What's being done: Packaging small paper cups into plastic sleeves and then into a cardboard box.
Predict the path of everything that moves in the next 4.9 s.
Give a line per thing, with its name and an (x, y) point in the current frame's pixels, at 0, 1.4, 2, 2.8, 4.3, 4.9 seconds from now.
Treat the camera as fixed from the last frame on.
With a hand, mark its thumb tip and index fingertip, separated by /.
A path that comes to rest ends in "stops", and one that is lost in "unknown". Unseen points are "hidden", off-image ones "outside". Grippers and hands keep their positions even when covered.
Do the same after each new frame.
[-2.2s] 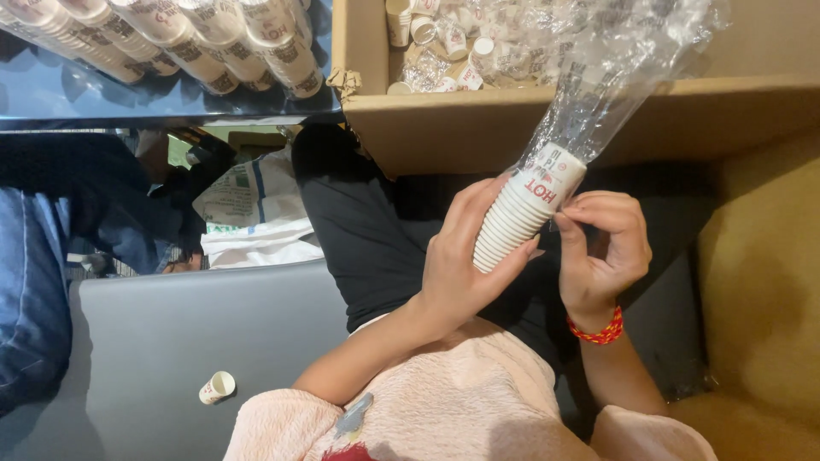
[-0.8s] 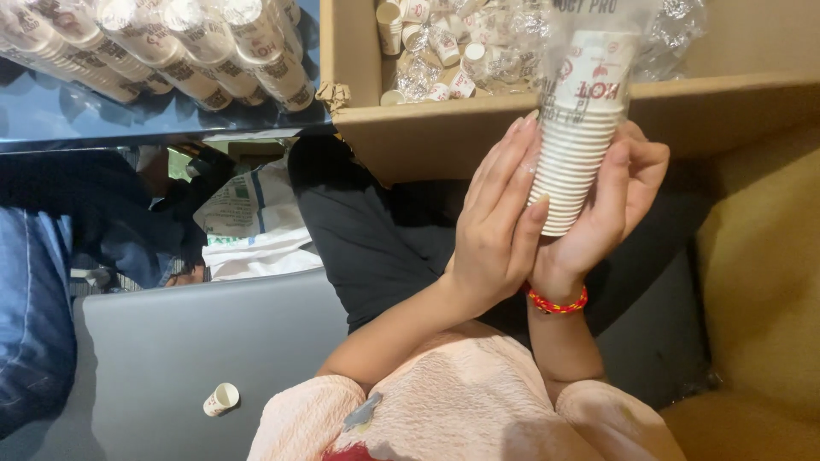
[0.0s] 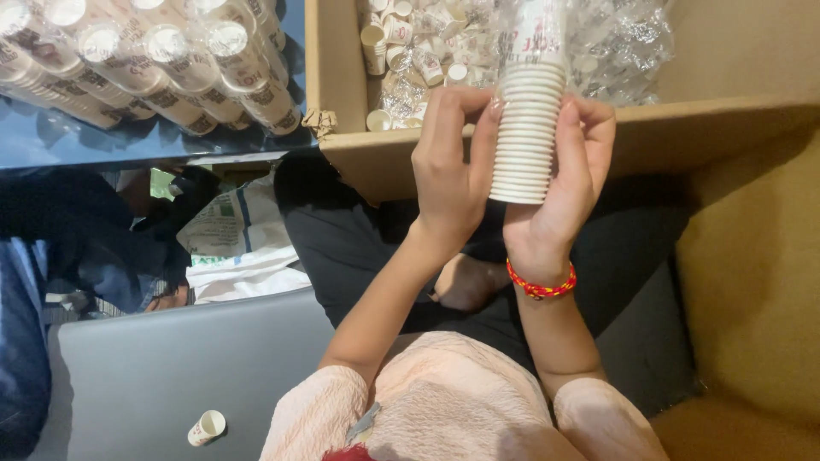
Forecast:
tall stack of paper cups: (528, 109) (497, 40) (501, 21) outside (405, 114) (443, 151)
clear printed plastic sleeve: (536, 38) outside outside (518, 17) (405, 114) (443, 151)
left hand: (493, 107)/(486, 104) (518, 98)/(501, 101) (532, 156)/(519, 142) (534, 168)/(524, 151) (446, 107)/(404, 100) (264, 87)/(309, 77)
right hand: (583, 113)/(571, 111) (505, 96)/(542, 13) (515, 64)/(558, 7) (533, 57)/(571, 37) (430, 244)/(448, 184) (528, 187)/(517, 154)

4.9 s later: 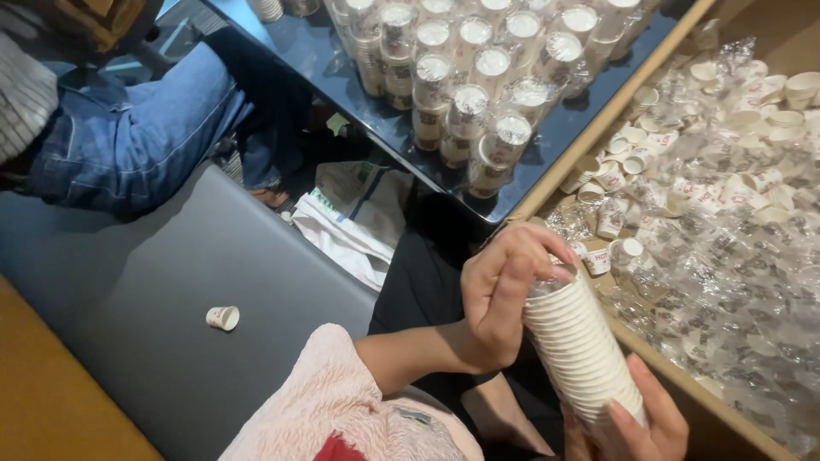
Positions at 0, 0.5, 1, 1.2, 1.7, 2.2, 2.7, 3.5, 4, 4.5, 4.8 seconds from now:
tall stack of paper cups: (583, 352) (584, 390) (311, 112) (308, 62) (333, 30) hidden hidden hidden hidden hidden hidden
clear printed plastic sleeve: (583, 352) (584, 390) (311, 112) (308, 62) (333, 30) hidden hidden hidden hidden hidden hidden
left hand: (522, 262)/(554, 270) (549, 416)/(566, 339) (347, 125)/(301, 121) (335, 82)/(301, 72) (346, 69)/(323, 51) (426, 178)/(395, 137) (588, 292)/(618, 255) (595, 309)/(578, 289) (604, 301)/(592, 280) (608, 288)/(600, 272) (600, 284)/(597, 269)

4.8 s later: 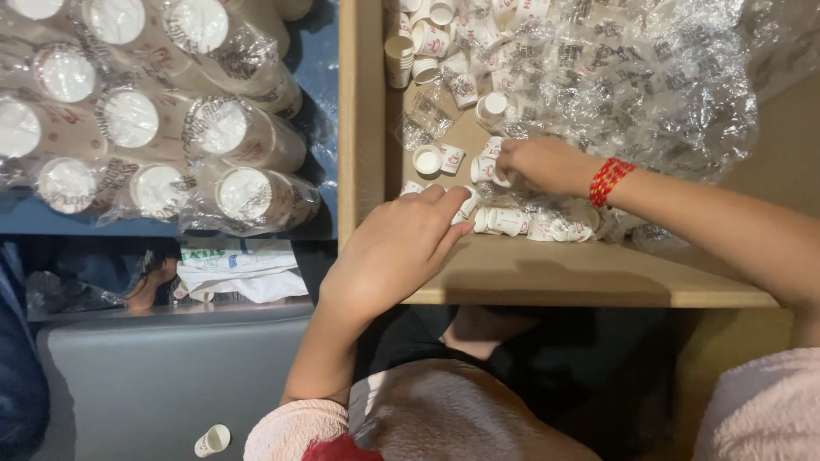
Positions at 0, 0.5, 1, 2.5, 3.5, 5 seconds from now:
short stack of paper cups: (464, 205) (465, 217) (464, 220) (437, 205) (435, 204) (435, 220)
left hand: (468, 229)/(458, 203) (467, 234)/(456, 211) (468, 236)/(455, 219) (454, 243)/(435, 158) (448, 238)/(432, 162) (444, 249)/(444, 172)
right hand: (520, 177)/(506, 177) (519, 178)/(516, 170) (490, 160)/(470, 151) (460, 212)/(456, 219) (458, 199)/(442, 205) (459, 219)/(441, 218)

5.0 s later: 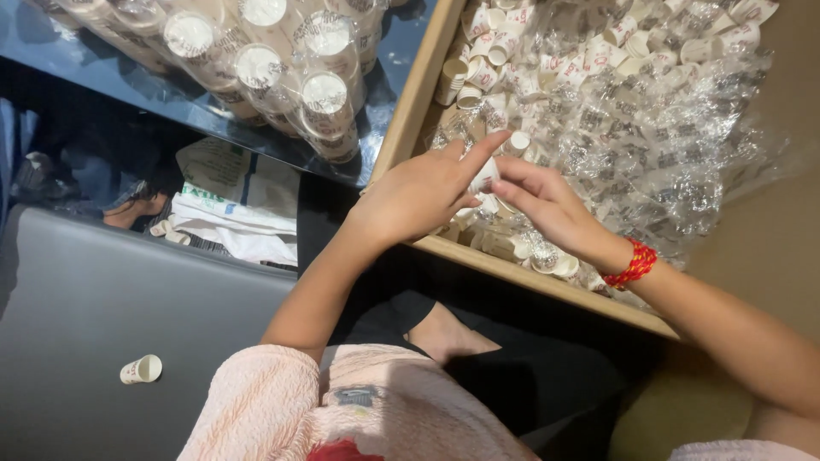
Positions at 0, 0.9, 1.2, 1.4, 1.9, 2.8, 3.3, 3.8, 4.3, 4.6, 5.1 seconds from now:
short stack of paper cups: (477, 177) (480, 196) (481, 196) (479, 192) (479, 179) (486, 194) (482, 187) (481, 181) (485, 183) (480, 181) (477, 202)
small white paper cup: hidden hidden hidden hidden hidden hidden hidden hidden (488, 158) (505, 173) hidden
small white paper cup: hidden hidden hidden hidden hidden hidden hidden hidden (512, 151) (546, 162) (507, 196)
left hand: (477, 203)/(502, 132) (479, 216)/(479, 172) (478, 216)/(483, 173) (475, 215)/(483, 161) (478, 204)/(486, 132) (472, 214)/(506, 161) (477, 210)/(497, 153) (483, 201)/(495, 149) (481, 204)/(492, 157) (482, 203)/(478, 163) (475, 226)/(508, 155)
right hand: (497, 182)/(478, 183) (510, 224)/(498, 216) (505, 212)/(490, 199) (492, 188)/(483, 172) (503, 179)/(500, 181) (485, 207)/(480, 200) (454, 234)/(442, 209) (454, 233)/(445, 220) (501, 172)/(494, 150) (525, 187)/(521, 159) (490, 224)/(493, 168)

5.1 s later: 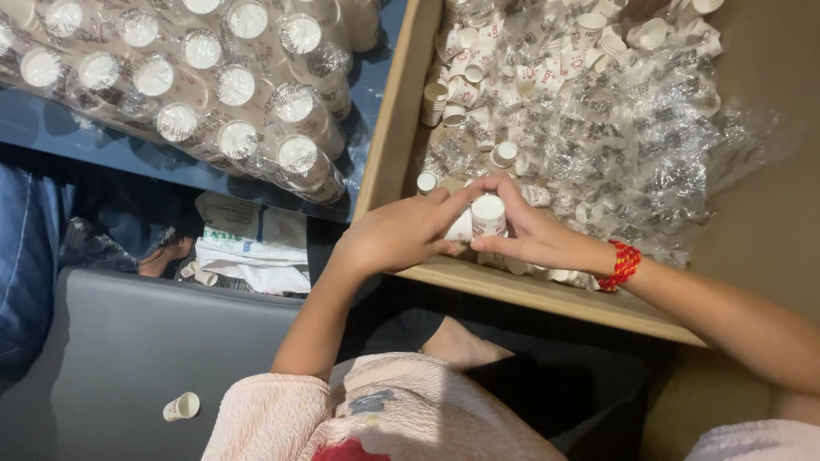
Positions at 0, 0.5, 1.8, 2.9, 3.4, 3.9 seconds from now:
short stack of paper cups: (459, 225) (459, 234) (454, 183) (442, 181) (464, 188) (460, 191)
left hand: (459, 249)/(482, 178) (459, 259)/(462, 209) (467, 202)/(468, 150) (461, 199)/(454, 141) (463, 216)/(467, 155) (467, 221)/(469, 160)
right hand: (475, 244)/(471, 190) (482, 244)/(456, 180) (454, 237)/(435, 222) (468, 216)/(454, 200) (562, 177)/(521, 158) (550, 182)/(513, 160)

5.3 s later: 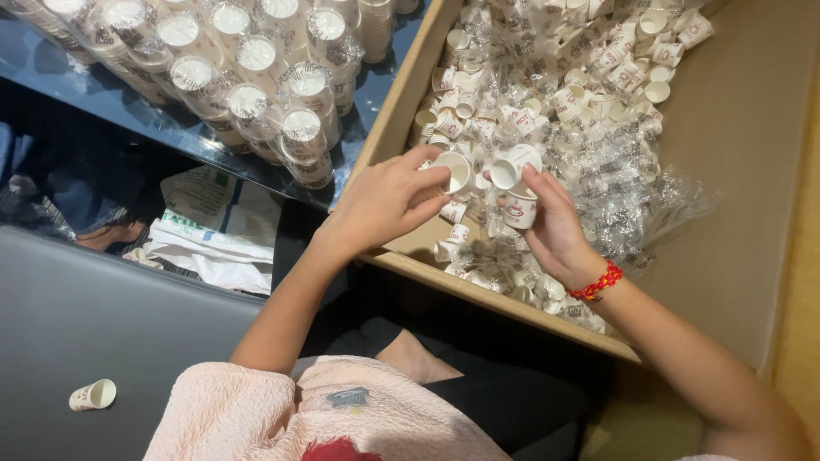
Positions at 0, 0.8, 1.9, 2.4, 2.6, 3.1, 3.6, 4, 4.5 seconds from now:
short stack of paper cups: (442, 175) (444, 211) (433, 215) (429, 213) (436, 213) (436, 222) (436, 230) (448, 230) (450, 230)
handful of small paper cups: (516, 183) (484, 228) (461, 220) (463, 207) (455, 205) hidden hidden hidden hidden
left hand: (447, 204)/(444, 188) (445, 236)/(450, 217) (452, 245)/(457, 193) (444, 240)/(442, 178) (443, 246)/(450, 173) (444, 243)/(451, 192) (443, 247)/(436, 214) (458, 246)/(443, 219) (461, 244)/(446, 218)
right hand: (525, 172)/(507, 171) (462, 237)/(477, 202) (452, 249)/(463, 170) (473, 208)/(466, 213) (477, 202)/(457, 214) (464, 225)/(440, 239) (513, 239)/(512, 223) (558, 246)/(564, 241) (542, 298)/(543, 273)

